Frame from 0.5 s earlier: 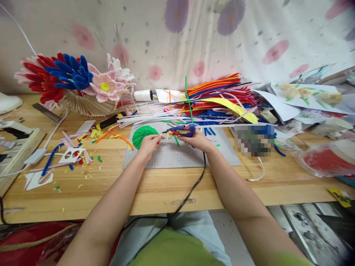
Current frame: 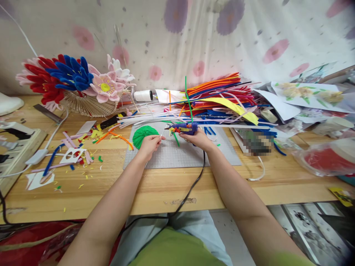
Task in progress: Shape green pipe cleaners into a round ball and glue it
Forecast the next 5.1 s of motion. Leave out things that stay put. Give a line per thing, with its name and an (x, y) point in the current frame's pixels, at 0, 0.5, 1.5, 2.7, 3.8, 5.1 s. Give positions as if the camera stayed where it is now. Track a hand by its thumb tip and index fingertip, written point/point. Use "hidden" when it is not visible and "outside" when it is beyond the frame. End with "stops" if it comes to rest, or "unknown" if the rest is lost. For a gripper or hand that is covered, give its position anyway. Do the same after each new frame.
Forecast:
blue hot glue gun: (187, 129) (191, 127) (198, 127) (231, 137) stops
short green pipe cleaner: (176, 140) (176, 140) (176, 140) (176, 140) (169, 132) (168, 133)
right hand: (180, 135)/(180, 131) (182, 132)/(183, 129) (190, 134)/(191, 134) (193, 144)/(198, 145) (172, 128)/(175, 130) (170, 127)/(172, 131)

